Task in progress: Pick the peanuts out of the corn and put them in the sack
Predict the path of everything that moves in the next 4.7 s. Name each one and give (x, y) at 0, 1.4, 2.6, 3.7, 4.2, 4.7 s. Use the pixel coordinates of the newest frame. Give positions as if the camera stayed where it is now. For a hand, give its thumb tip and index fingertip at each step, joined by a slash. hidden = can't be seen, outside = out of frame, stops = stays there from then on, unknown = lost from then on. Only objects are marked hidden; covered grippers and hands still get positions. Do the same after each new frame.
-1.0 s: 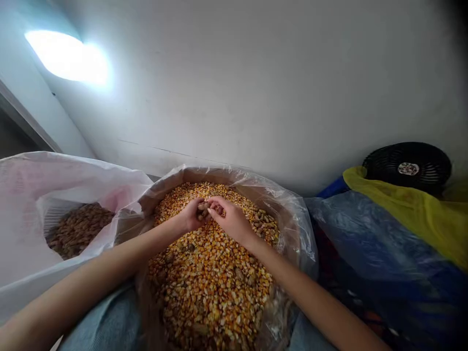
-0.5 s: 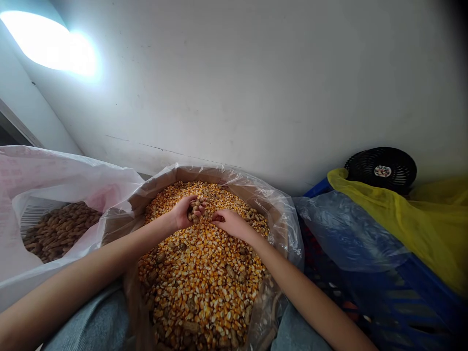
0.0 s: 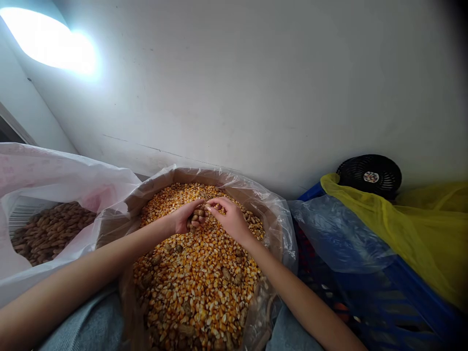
right hand: (211, 208)/(208, 204) (226, 210)/(223, 205) (219, 218)/(214, 210) (235, 203)/(229, 200) (251, 240)/(239, 225) (246, 238)/(239, 229)

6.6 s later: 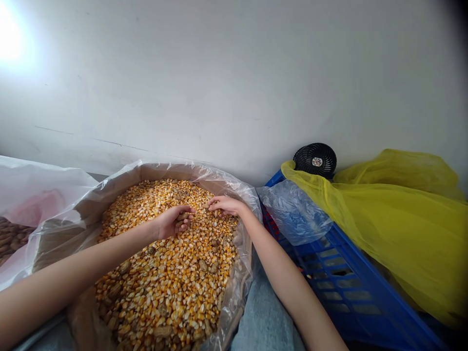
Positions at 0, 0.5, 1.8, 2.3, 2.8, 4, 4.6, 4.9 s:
right hand: (210, 210)/(207, 206) (212, 190)/(207, 195) (186, 208)/(177, 209) (201, 200)/(196, 195) (214, 223)/(212, 215) (208, 194)/(210, 201) (205, 202)/(204, 207) (212, 192)/(209, 196)

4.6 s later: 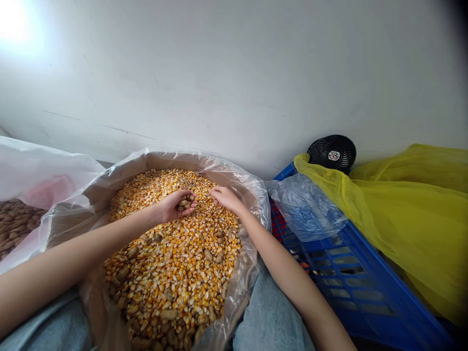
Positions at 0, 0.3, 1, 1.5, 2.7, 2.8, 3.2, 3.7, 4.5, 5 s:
handful of peanuts: (185, 204) (184, 204) (190, 208) (195, 207) (187, 201) stops
few peanuts: hidden (221, 194) (218, 186) (200, 197) hidden hidden hidden hidden hidden hidden
left hand: (193, 194)/(197, 196) (193, 194)/(197, 195) (197, 199)/(201, 199) (197, 195)/(204, 200) (191, 186)/(197, 193) (191, 187)/(197, 192) (189, 185)/(195, 190) (189, 186)/(195, 192) (190, 189)/(195, 194) (191, 190)/(195, 195)
right hand: (212, 193)/(211, 198) (220, 183)/(217, 187) (221, 173)/(220, 180) (206, 177)/(196, 186) (213, 273)/(205, 264) (216, 267)/(207, 266) (221, 260)/(211, 259) (229, 233)/(223, 233) (231, 226)/(226, 224) (226, 229)/(222, 231)

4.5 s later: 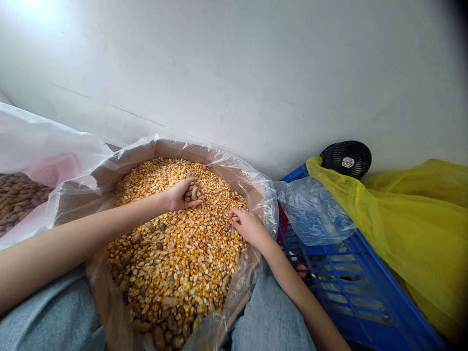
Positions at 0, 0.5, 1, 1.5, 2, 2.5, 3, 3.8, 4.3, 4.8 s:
handful of peanuts: (192, 193) (192, 193) (193, 193) (193, 193) (194, 194) (193, 193) (193, 193) (164, 163) hidden hidden
handful of peanuts: (235, 218) (233, 222) (232, 224) (235, 227) (229, 227) (237, 218) (251, 216) (246, 215) (241, 212) hidden
left hand: (198, 181)/(204, 186) (199, 182)/(204, 187) (199, 183)/(204, 187) (199, 182)/(203, 187) (199, 183)/(203, 188) (199, 183)/(204, 187) (199, 182)/(203, 187) (165, 153)/(169, 154) outside (85, 228)/(106, 219)
right hand: (236, 222)/(231, 219) (231, 225)/(227, 226) (235, 225)/(228, 224) (236, 233)/(231, 230) (232, 235)/(224, 229) (230, 226)/(230, 219) (248, 205)/(244, 203) (243, 203)/(240, 205) (239, 207)/(238, 203) (1, 134)/(22, 129)

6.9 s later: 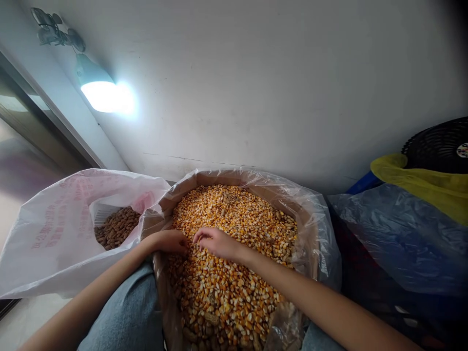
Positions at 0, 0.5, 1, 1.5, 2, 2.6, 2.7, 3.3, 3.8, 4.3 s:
handful of peanuts: hidden (242, 209) (244, 207) (260, 198) (244, 201) (245, 197) (245, 196) (235, 193) (249, 191) (246, 193)
left hand: (187, 253)/(186, 255) (186, 272)/(183, 267) (192, 269)/(189, 273) (225, 190)/(227, 192) (231, 206)/(223, 210) (210, 184)/(212, 185) (220, 184)/(220, 187) (227, 187)/(225, 190) (206, 175)/(204, 180) (210, 186)/(210, 186)
right hand: (202, 243)/(195, 244) (241, 204)/(238, 201) (244, 196)/(241, 196) (259, 192)/(255, 191) (238, 202)/(239, 200) (240, 185)/(242, 189) (241, 187)/(242, 188) (229, 198)/(233, 196) (247, 180)/(250, 189) (243, 195)/(245, 194)

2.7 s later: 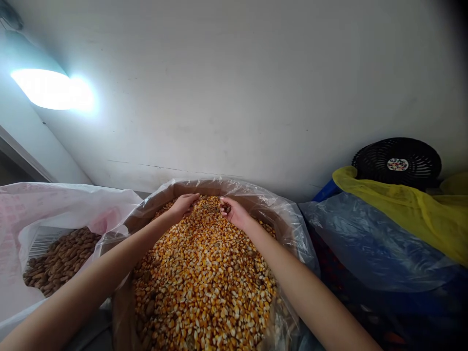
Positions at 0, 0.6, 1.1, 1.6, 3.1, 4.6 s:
handful of peanuts: (225, 209) (215, 205) (229, 203) (226, 204) hidden hidden
left hand: (199, 197)/(199, 199) (206, 199)/(205, 202) (184, 186)/(182, 192) (189, 198)/(188, 198) (189, 201)/(188, 201) (196, 194)/(194, 195)
right hand: (221, 199)/(222, 200) (209, 211)/(213, 208) (227, 191)/(230, 200) (223, 206)/(225, 205) (221, 212)/(219, 208) (205, 200)/(204, 197)

